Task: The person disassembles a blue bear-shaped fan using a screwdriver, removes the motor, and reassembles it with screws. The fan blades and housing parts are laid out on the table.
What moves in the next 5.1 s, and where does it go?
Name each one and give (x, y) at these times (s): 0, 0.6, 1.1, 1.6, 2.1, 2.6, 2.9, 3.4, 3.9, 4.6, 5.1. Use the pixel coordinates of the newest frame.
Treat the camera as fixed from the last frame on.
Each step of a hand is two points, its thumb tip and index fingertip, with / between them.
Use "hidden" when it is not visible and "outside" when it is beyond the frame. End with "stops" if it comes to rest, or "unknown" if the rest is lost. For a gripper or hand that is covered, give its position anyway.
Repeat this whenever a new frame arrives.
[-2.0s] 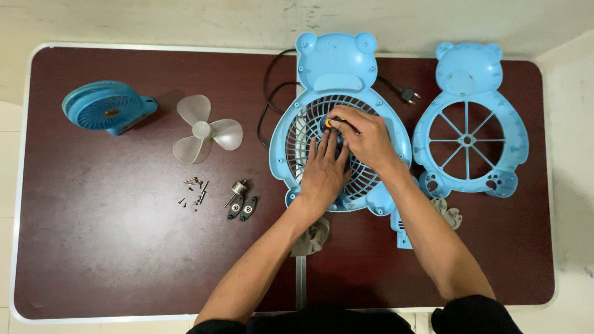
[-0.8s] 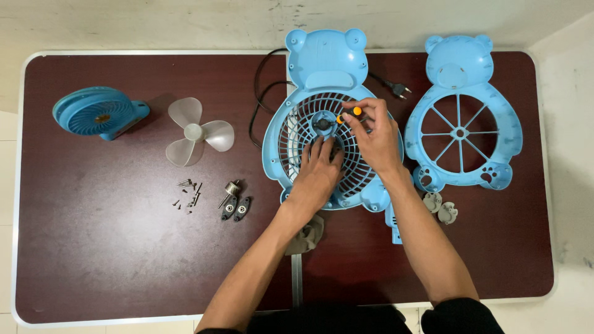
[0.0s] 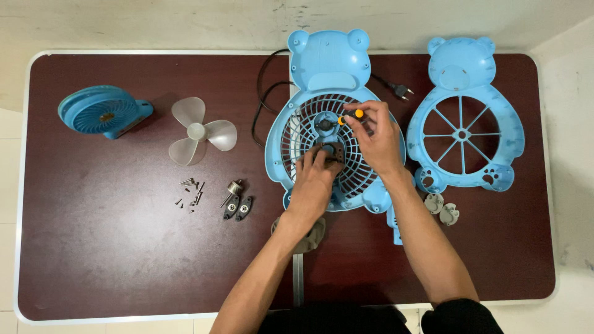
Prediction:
right hand: (348, 118)/(359, 107) (346, 119)/(358, 108) (348, 119)/(358, 107) (344, 122)/(347, 112) (346, 119)/(343, 111) (351, 120)/(342, 106) (344, 122)/(344, 111) (349, 121)/(342, 107) (342, 126)/(341, 115) (354, 119)/(346, 104) (344, 120)/(341, 110)

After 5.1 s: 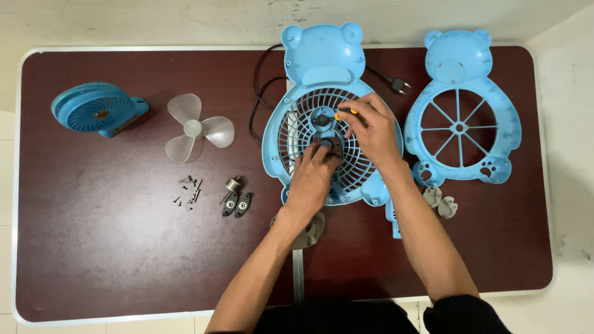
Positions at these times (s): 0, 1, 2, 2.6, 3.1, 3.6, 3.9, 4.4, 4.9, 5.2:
orange and black screwdriver: (345, 114) (342, 111) (341, 112) (342, 112) (345, 111) (347, 114) (363, 110) (428, 139) (415, 152) (400, 160)
left hand: (327, 171)/(340, 160) (327, 170)/(339, 158) (326, 168)/(338, 158) (329, 169)/(339, 160) (327, 169)/(339, 158) (329, 170)/(339, 160) (334, 171)/(339, 161) (337, 189)/(328, 179) (336, 203)/(331, 196) (337, 206)/(332, 197)
right hand: (342, 114)/(339, 105) (348, 109)/(339, 91) (347, 113)/(340, 104) (343, 117)/(336, 103) (343, 115)/(342, 106) (345, 118)/(344, 105) (362, 111)/(366, 95) (423, 160)/(442, 140) (410, 161)/(421, 162) (392, 160)/(403, 155)

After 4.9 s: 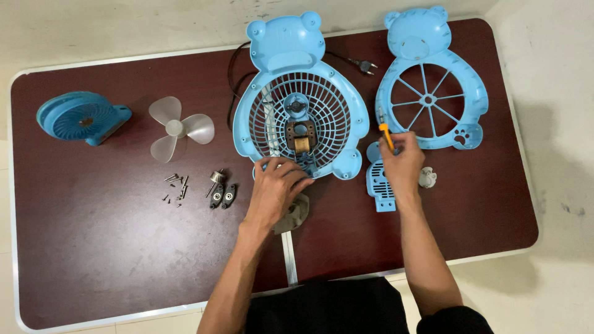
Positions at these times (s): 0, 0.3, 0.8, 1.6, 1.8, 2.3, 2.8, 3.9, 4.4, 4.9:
orange and black screwdriver: (385, 132) (373, 142) hidden hidden hidden hidden hidden hidden hidden hidden
motor stator with copper coil: (301, 137) (301, 137) (301, 137) (291, 144) (291, 145) (294, 146) (298, 140) stops
black bearing bracket: (216, 196) (216, 196) (216, 196) (216, 199) (218, 199) (219, 198) (219, 199) (237, 179) (253, 173) (254, 166)
left hand: (310, 182)/(305, 177) (311, 185)/(306, 178) (308, 181)/(305, 176) (212, 190)/(206, 186) (215, 201)/(207, 195) (220, 205)/(208, 192) (218, 206)/(205, 196) (221, 187)/(234, 171) (243, 188)/(247, 162) (248, 179)/(241, 149)
right hand: (381, 141)/(392, 140) (365, 142)/(375, 136) (367, 140)/(375, 131) (299, 135)/(301, 120) (294, 138)/(296, 123) (298, 138)/(300, 126) (288, 147)/(303, 118) (282, 151)/(301, 124) (283, 154)/(302, 124) (288, 152)/(295, 122)

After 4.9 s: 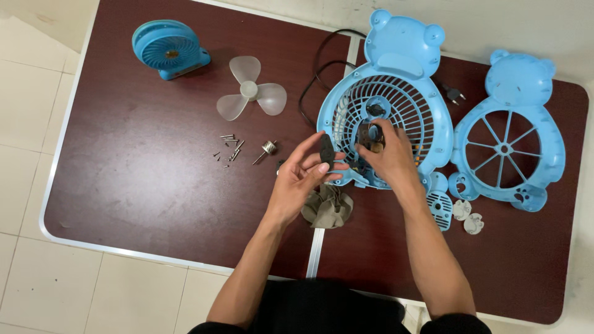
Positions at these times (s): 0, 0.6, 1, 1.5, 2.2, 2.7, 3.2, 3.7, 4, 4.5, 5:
motor stator with copper coil: (371, 136) (390, 135) (395, 136) (401, 145) (398, 147) (416, 138) (415, 137) (403, 152) (411, 146) (408, 143) (404, 147)
black bearing bracket: (326, 152) (336, 153) (340, 152) (350, 146) (347, 141) (353, 131) (365, 120) (365, 123) (365, 128) (368, 144) (403, 153)
left hand: (327, 164)/(325, 131) (335, 164)/(334, 132) (341, 168)/(338, 132) (349, 163)/(347, 135) (337, 128)/(346, 126) (346, 131)/(351, 116) (357, 129)/(361, 113) (368, 143)/(349, 141) (368, 147)/(347, 144) (385, 165)/(385, 131) (422, 187)/(425, 138)
right hand: (357, 148)/(374, 120) (374, 146)/(397, 113) (383, 148)/(409, 111) (404, 159)/(404, 119) (379, 166)/(416, 124) (415, 152)/(425, 116) (439, 144)/(417, 117) (410, 173)/(413, 120) (420, 167)/(422, 116) (433, 147)/(415, 118) (428, 145)/(413, 122)

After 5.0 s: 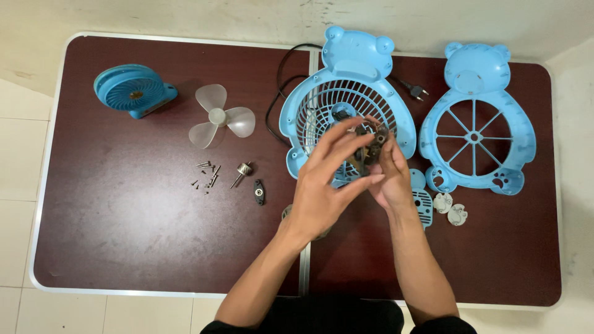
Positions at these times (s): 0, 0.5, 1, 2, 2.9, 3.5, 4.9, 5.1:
motor stator with copper coil: (368, 147) (366, 145) (365, 147) (366, 148) (364, 151) (362, 144) (364, 136) (355, 133)
black bearing bracket: (354, 153) (348, 144) (353, 148) (358, 152) (358, 152) (358, 134) (361, 130) (349, 129)
left hand: (377, 182)/(370, 137) (369, 169)/(339, 117) (375, 173)/(339, 132) (362, 172)/(349, 137) (367, 175)/(352, 148) (356, 144)/(351, 115) (358, 156)/(349, 131) (362, 152)/(342, 120)
right hand: (389, 142)/(373, 122) (387, 156)/(374, 124) (381, 163)/(373, 129) (386, 168)/(374, 133) (379, 174)/(377, 141) (384, 148)/(369, 132) (382, 136)/(370, 126) (371, 141)/(361, 123)

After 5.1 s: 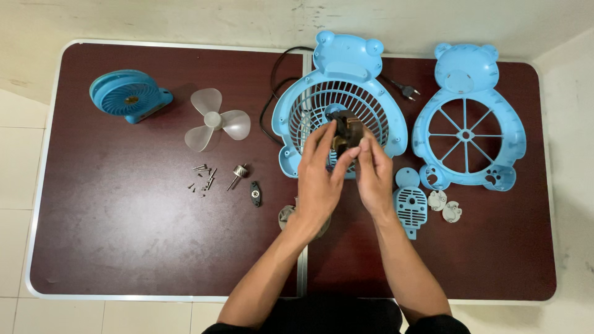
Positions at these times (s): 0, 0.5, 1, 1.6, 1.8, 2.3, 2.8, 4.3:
motor stator with copper coil: (347, 134) (326, 132) (341, 138) (340, 136) (342, 135) (340, 141) (339, 140) (345, 134)
black bearing bracket: (342, 129) (324, 123) (339, 131) (340, 129) (343, 128) (340, 133) (340, 131) (345, 129)
metal rotor with shaft: (240, 172) (240, 172) (240, 172) (240, 172) (240, 172) (238, 173) (234, 170) (334, 142)
left hand: (354, 151)/(334, 121) (311, 123)/(315, 110) (326, 131)/(329, 117) (328, 130)/(323, 113) (291, 140)/(286, 124) (246, 177)/(232, 164) (242, 169)/(229, 160) (334, 149)/(332, 130)
right hand: (363, 141)/(353, 123) (342, 145)/(357, 115) (354, 134)/(350, 122) (356, 133)/(353, 121) stops

